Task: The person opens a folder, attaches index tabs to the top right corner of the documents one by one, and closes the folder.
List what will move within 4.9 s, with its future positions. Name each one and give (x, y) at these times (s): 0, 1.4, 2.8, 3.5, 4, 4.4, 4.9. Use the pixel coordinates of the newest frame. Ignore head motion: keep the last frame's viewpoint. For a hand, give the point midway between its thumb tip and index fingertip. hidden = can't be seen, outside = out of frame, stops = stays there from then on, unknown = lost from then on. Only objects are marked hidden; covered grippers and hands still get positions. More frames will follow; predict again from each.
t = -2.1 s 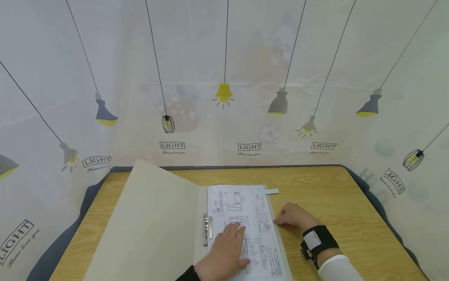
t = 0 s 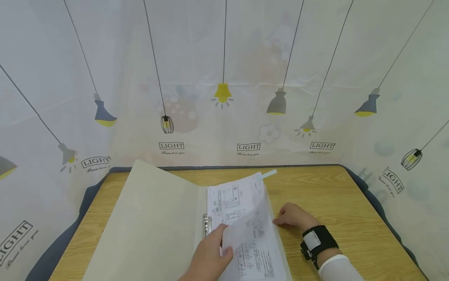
technical drawing sheet: (240, 219) (180, 231) stops
left hand: (233, 235) (159, 252) (160, 257) (219, 247) (258, 228) (242, 217) (217, 214)

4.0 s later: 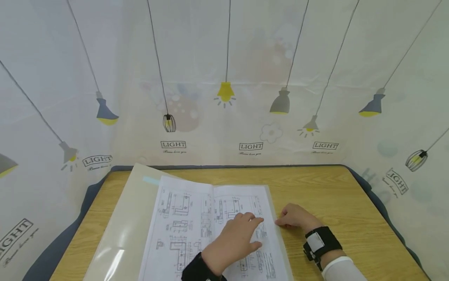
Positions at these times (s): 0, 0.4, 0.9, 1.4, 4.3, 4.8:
left hand: (260, 228) (244, 217) (219, 213) (211, 221) stops

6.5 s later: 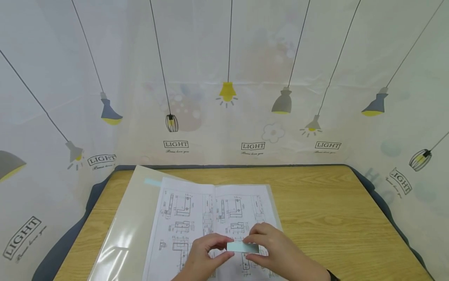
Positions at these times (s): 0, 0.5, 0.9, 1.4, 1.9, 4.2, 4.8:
light blue index tab: hidden (239, 245) (239, 244) (241, 239) (248, 231) (259, 211) (259, 210)
left hand: (235, 241) (234, 240) (234, 241) (235, 244) (234, 246) (238, 277) (230, 220)
right hand: (243, 246) (247, 241) (246, 236) (247, 230) (255, 225) (262, 215) (263, 215)

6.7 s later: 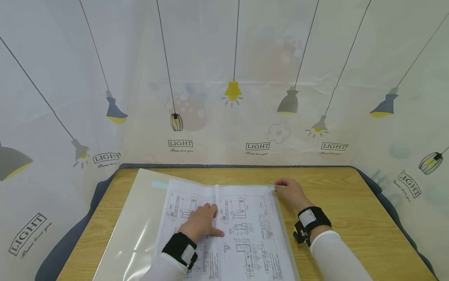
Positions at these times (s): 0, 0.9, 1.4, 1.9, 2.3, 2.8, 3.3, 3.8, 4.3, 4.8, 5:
left hand: (222, 222) (221, 222) (221, 222) (221, 222) (221, 222) (221, 222) (221, 222) (221, 222) (225, 221) (256, 206) (262, 203)
right hand: (273, 184) (271, 188) (271, 189) (270, 190) (270, 189) (271, 190) (275, 191) (278, 193) stops

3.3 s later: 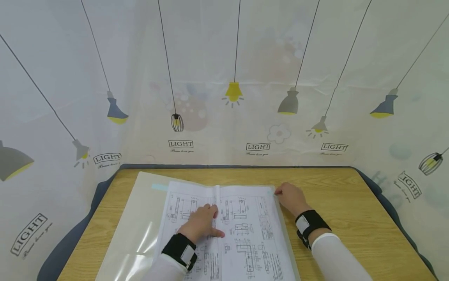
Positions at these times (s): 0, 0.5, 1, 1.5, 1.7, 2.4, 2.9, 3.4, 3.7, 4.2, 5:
left hand: (222, 222) (222, 222) (226, 221) (256, 206) (263, 203) (274, 203) (275, 204) (274, 204) (274, 204) (270, 206) (238, 211)
right hand: (275, 191) (278, 194) (279, 194) (279, 194) (279, 193) (278, 193) (278, 192) (277, 193) (279, 195) (286, 197) (285, 195)

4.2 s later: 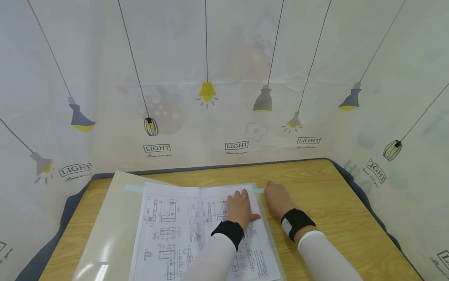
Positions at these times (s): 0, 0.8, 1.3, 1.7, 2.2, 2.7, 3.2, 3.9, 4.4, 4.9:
technical drawing sheet: (245, 236) (245, 236) (245, 236) (245, 236) (245, 236) (245, 236) (245, 236) (245, 236) (233, 232) (231, 228)
left hand: (252, 203) (220, 212) (202, 232) (203, 228) (203, 232) (203, 232) (203, 232) (214, 240) (243, 269) (234, 247)
right hand: (267, 193) (266, 192) (265, 192) (265, 193) (265, 192) (263, 195) (267, 217) stops

